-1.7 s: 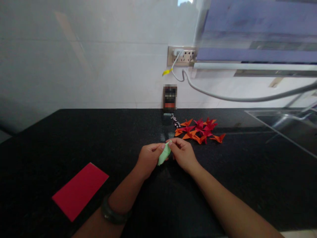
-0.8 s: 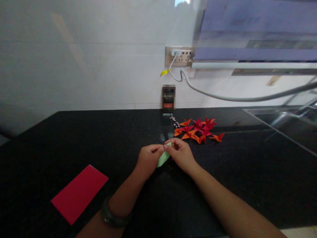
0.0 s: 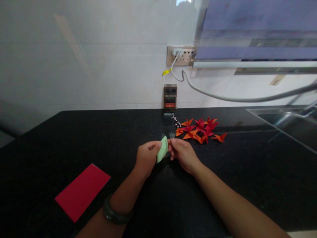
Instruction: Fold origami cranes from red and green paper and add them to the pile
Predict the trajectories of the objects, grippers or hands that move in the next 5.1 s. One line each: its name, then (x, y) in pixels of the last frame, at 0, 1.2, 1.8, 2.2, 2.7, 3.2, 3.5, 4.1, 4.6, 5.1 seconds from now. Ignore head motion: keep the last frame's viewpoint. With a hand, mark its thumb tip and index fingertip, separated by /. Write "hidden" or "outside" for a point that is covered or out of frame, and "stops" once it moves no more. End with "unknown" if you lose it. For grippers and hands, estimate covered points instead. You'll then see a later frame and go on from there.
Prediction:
light green folded origami paper: (162, 149) (166, 151) (161, 145) (162, 145) (162, 145) (165, 146) (169, 147) (168, 148) (167, 154) (166, 156)
left hand: (163, 144)/(165, 145) (168, 148)/(167, 144) (162, 144)/(160, 145) (163, 145)/(161, 145) (164, 145)/(162, 145) (164, 150)/(166, 151) (164, 151)/(164, 154) (163, 152)/(164, 155) (170, 152)/(169, 152) (170, 155)/(168, 155)
right hand: (172, 139)/(166, 145) (168, 142)/(168, 145) (164, 145)/(167, 149) (165, 145)/(168, 148) (164, 147)/(168, 149) (168, 147)/(168, 146) (170, 147)/(167, 146) (172, 141)/(167, 146) (165, 147)/(167, 149) (168, 141)/(172, 152)

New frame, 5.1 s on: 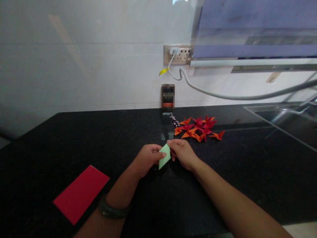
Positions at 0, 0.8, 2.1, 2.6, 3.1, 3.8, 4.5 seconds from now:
light green folded origami paper: (165, 155) (164, 153) (163, 145) stops
left hand: (168, 155)/(167, 155) (168, 153)/(167, 153) (167, 147)/(168, 146) (169, 148)/(170, 145) (167, 146)/(170, 146) (166, 149)/(170, 145) (164, 149)/(169, 145)
right hand: (167, 140)/(171, 151) (165, 145)/(167, 149) (168, 146)/(166, 141) (167, 146)/(167, 140) (172, 141)/(170, 139) (172, 141)/(170, 143) (172, 141)/(170, 142)

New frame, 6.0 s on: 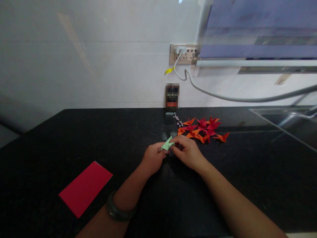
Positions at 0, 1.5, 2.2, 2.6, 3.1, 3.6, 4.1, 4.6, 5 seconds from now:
left hand: (169, 151)/(173, 147) (161, 137)/(167, 139) (164, 139)/(168, 143) (160, 137)/(166, 141) (161, 140)/(165, 145) (167, 145)/(169, 149) (167, 144)/(169, 146) (171, 146)/(172, 151) (166, 142)/(165, 151)
right hand: (173, 146)/(169, 145) (165, 153)/(159, 152) (163, 153)/(161, 154) (166, 150)/(169, 156) (163, 148)/(165, 146) (171, 146)/(168, 143) (169, 142)/(170, 145) (167, 144)/(171, 145) (167, 144)/(170, 145)

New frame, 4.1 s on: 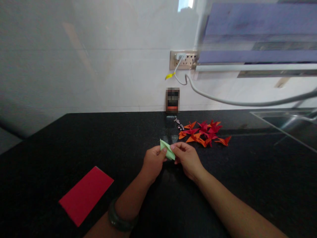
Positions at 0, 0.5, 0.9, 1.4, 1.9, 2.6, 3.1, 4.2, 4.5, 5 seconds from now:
light green folded origami paper: (167, 150) (170, 153) (166, 152) (166, 151) (165, 152) (164, 151) (165, 150) (166, 156) (164, 158) (160, 148)
left hand: (168, 148)/(171, 150) (173, 150)/(174, 155) (167, 146)/(167, 155) (169, 148)/(168, 154) (168, 148)/(168, 154) (165, 144)/(165, 157) (170, 148)/(168, 154) (168, 147)/(170, 152) (162, 142)/(165, 149) (165, 145)/(164, 150)
right hand: (170, 146)/(172, 149) (169, 148)/(172, 149) (169, 149)/(171, 149) (169, 152)/(173, 154) (167, 154)/(171, 159) (167, 158)/(173, 158) (167, 160)/(173, 162) (164, 156)/(169, 166) (162, 158)/(165, 167) (163, 156)/(168, 164)

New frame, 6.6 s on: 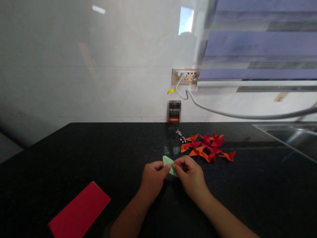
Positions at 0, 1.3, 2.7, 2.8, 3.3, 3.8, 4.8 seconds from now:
right hand: (175, 165)/(175, 167) (174, 164)/(172, 168) (172, 165)/(172, 172) (172, 165)/(172, 169) (171, 163)/(172, 169) (171, 165)/(168, 169) (173, 163)/(174, 161)

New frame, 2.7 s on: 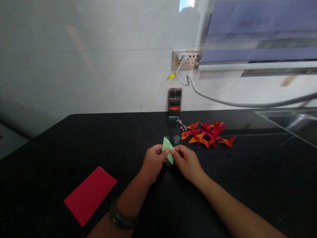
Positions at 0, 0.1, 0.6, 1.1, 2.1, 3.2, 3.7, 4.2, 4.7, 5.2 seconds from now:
left hand: (172, 149)/(171, 151) (172, 149)/(171, 151) (172, 149)/(172, 151) (172, 151)/(172, 152) (175, 154)/(173, 157) (173, 153)/(172, 154) (174, 154)/(174, 157) (174, 152)/(172, 156) (173, 152)/(171, 154) (172, 152)/(171, 152)
right hand: (172, 151)/(173, 156) (173, 150)/(173, 154) (172, 149)/(173, 154) (172, 150)/(168, 154) (174, 149)/(174, 147) (175, 150)/(171, 150) (177, 153)/(173, 156) (173, 153)/(173, 151) (173, 151)/(173, 155) (174, 151)/(170, 147)

